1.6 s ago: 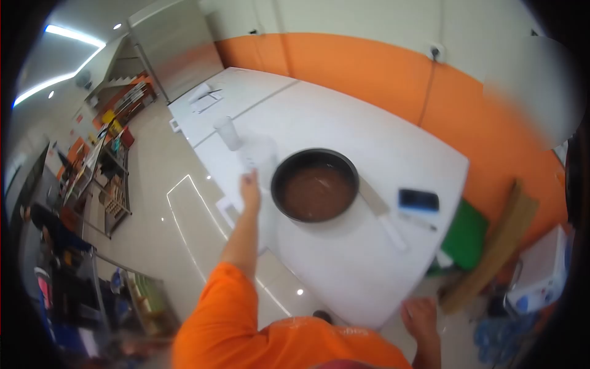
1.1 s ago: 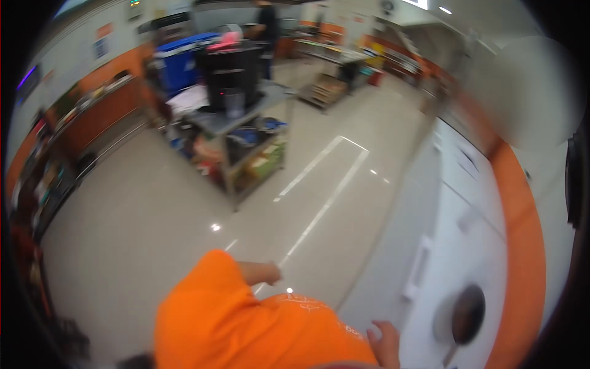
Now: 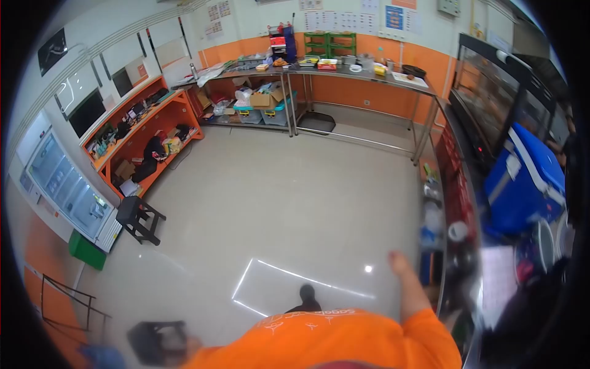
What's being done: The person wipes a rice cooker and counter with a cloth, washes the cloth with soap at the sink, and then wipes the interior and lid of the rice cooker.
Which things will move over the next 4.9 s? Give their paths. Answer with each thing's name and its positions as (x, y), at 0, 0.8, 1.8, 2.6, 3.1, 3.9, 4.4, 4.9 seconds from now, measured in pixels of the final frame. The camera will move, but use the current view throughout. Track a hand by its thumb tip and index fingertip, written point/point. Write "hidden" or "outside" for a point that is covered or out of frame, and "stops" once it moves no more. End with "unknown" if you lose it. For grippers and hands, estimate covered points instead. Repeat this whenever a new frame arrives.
orange cloth: (279, 63) (279, 63) (279, 67) (244, 77) (302, 111) (396, 232) (426, 353) (468, 327)
printed rice wrappers with plastic bag: (499, 281) (499, 281) (499, 281) (499, 281) (499, 281) (499, 281) (491, 287) (491, 291)
left hand: (204, 335)/(202, 338) (279, 127)/(279, 128) (258, 82)/(256, 83) (320, 114)/(323, 119) (317, 103)/(314, 113) (448, 200)/(449, 208) (491, 272)/(505, 250) (492, 273)/(494, 272)
right hand: (388, 257)/(390, 254) (385, 181)/(388, 182) (281, 63)/(281, 65) (253, 75)/(252, 77) (293, 97)/(299, 102) (410, 223)/(413, 229) (443, 336)/(441, 339) (482, 318)/(479, 315)

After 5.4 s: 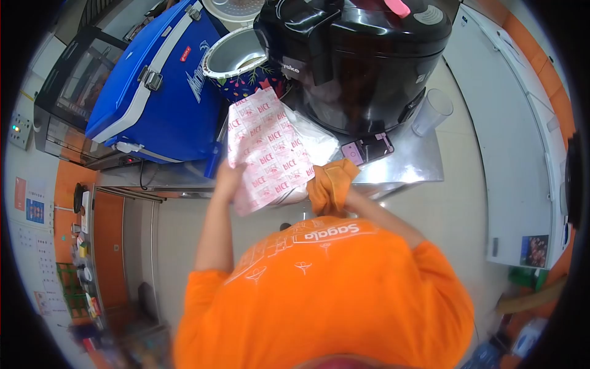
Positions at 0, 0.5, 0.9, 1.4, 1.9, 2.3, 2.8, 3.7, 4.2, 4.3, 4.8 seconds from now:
orange cloth: (332, 185) (339, 186) (318, 178) (299, 95) (285, 122) (456, 176) (440, 151) (449, 150) (310, 139) (305, 141) (259, 21)
printed rice wrappers with plastic bag: (272, 149) (125, 107) (80, 90) (107, 96) stops
floral rice cooker: (243, 68) (243, 68) (243, 68) (243, 68) (243, 68) (243, 68) (243, 68) (248, 63) (247, 66) (245, 66) (231, 69)
large black rice cooker: (358, 60) (358, 60) (358, 60) (358, 60) (358, 60) (353, 41) (372, 35) (356, 17) stops
left hand: (245, 165)/(241, 156) (92, 161)/(79, 146) (66, 120)/(65, 124) (128, 145)/(128, 137) (250, 99)/(245, 59) (316, 58)/(255, 15) (327, 27)/outside (211, 83)/(220, 84) (230, 76)/(215, 82) (232, 80)/(215, 84) (225, 84)/(206, 85)
right hand: (316, 177)/(315, 183) (322, 187)/(322, 182) (299, 191)/(295, 188) (279, 82)/(284, 71) (279, 93)/(284, 96) (456, 162)/(454, 166) (447, 136)/(441, 135) (443, 131)/(455, 131) (300, 126)/(310, 129) (294, 128)/(300, 125) (234, 29)/(242, 17)

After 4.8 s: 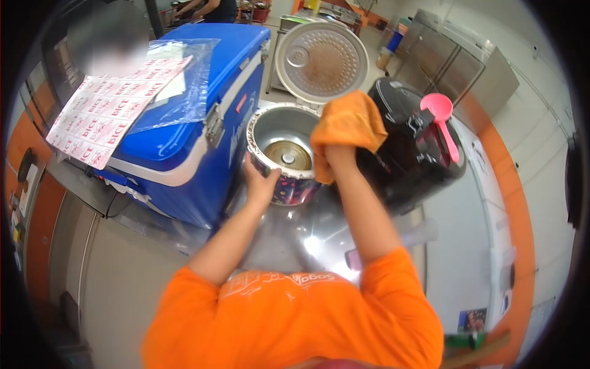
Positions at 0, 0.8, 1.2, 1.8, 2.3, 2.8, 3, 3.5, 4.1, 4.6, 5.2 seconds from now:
orange cloth: (348, 127) (264, 155) (351, 188) (321, 170) (333, 173) (289, 104) (298, 111) (322, 132) (336, 222) (292, 183) (357, 230)
left hand: (278, 170)/(247, 154) (273, 180)/(247, 155) (256, 198)/(247, 179) (280, 173)/(281, 165) (266, 176)/(264, 164) (264, 177)/(263, 165) (268, 177)/(261, 165) stops
right hand: (322, 119)/(330, 107) (271, 173)/(270, 165) (359, 204)/(360, 198) (320, 179)/(326, 171) (333, 176)/(337, 165) (279, 118)/(266, 111) (288, 114)/(281, 107) (320, 125)/(323, 124) (353, 215)/(350, 199) (301, 189)/(298, 178) (380, 231)/(382, 213)

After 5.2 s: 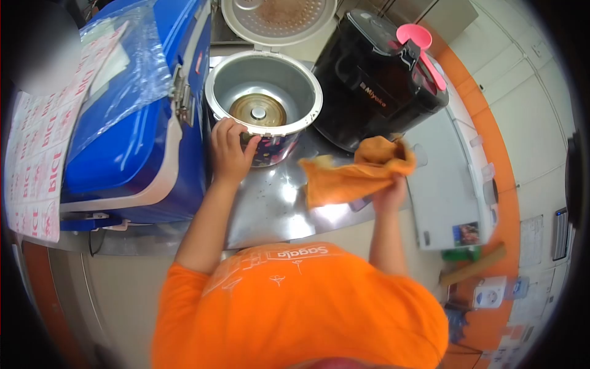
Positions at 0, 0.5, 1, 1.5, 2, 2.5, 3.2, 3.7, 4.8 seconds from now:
orange cloth: (364, 173) (352, 124) (307, 142) (318, 171) (299, 213) (307, 198) (282, 239) (376, 244) (234, 231)
blue long-nosed lighter: hidden hidden hidden hidden (235, 203) (235, 203) (235, 203) (235, 203) (188, 250)
left hand: (256, 138)/(243, 126) (256, 137)/(245, 126) (258, 140)/(246, 129) (257, 138)/(245, 126) (294, 220)/(292, 199) (311, 201)/(305, 186) (269, 251)/(255, 237) (370, 253)/(374, 257) (198, 280)/(179, 265)
right hand: (389, 170)/(385, 151) (337, 139)/(338, 130) (305, 129)/(310, 121) (339, 170)/(332, 162) (361, 211)/(364, 182) (380, 217)/(374, 190) (433, 73)/(439, 67) (367, 261)/(356, 244) (220, 243)/(213, 223)

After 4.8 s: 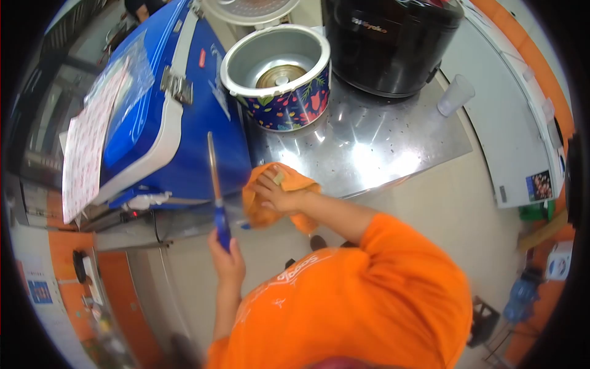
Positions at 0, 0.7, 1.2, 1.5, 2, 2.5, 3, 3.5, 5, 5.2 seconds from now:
orange cloth: (277, 195) (389, 166) (330, 178) (364, 140) (464, 167) (436, 148) (472, 139) (487, 133) (317, 71) (314, 93)
blue long-nosed lighter: (219, 210) (249, 207) (259, 193) (245, 209) (265, 192) (252, 201) (249, 180) (264, 190) stops
left hand: (235, 241)/(218, 228) (254, 235)/(243, 223) (267, 219)/(256, 206) (262, 233)/(248, 223) (285, 209)/(272, 198) (283, 213)/(263, 203) (285, 185)/(268, 175) (275, 118)/(253, 104) (248, 96)/(253, 93) (247, 95)/(248, 86)
right hand: (265, 208)/(254, 189) (399, 158)/(403, 145) (315, 208)/(303, 192) (337, 133)/(332, 118) (472, 168)/(472, 160) (436, 124)/(432, 129) (460, 128)/(459, 121) (504, 120)/(498, 112) (309, 43)/(311, 40) (319, 67)/(319, 64)

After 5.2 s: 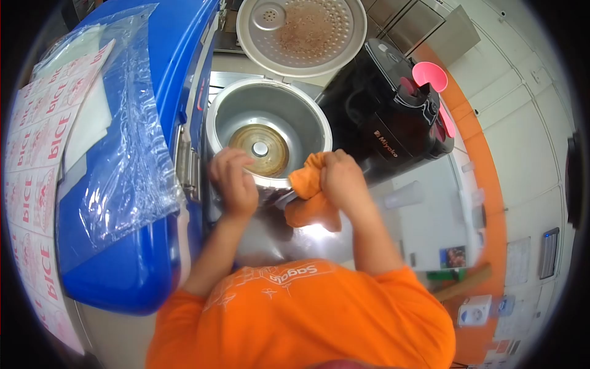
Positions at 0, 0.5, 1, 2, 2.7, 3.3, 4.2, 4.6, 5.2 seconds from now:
orange cloth: (312, 192) (325, 93) (289, 182) (339, 12) (342, 21) (319, 19) (317, 13) (336, 123) (421, 284)
floral rice cooker: (268, 140) (264, 140) (267, 140) (271, 140) (414, 119) (282, 126) (271, 131) (274, 125) (333, 163)
left hand: (242, 171)/(249, 162) (244, 173)/(218, 149) (242, 172)/(217, 148) (250, 175)/(229, 155) outside outside outside outside outside
right hand: (327, 168)/(326, 162) (319, 113)/(313, 92) (299, 196)/(301, 179) outside (351, 10)/(358, 11) (303, 3)/outside (298, 4)/outside (352, 106)/(355, 92) (434, 284)/(433, 282)

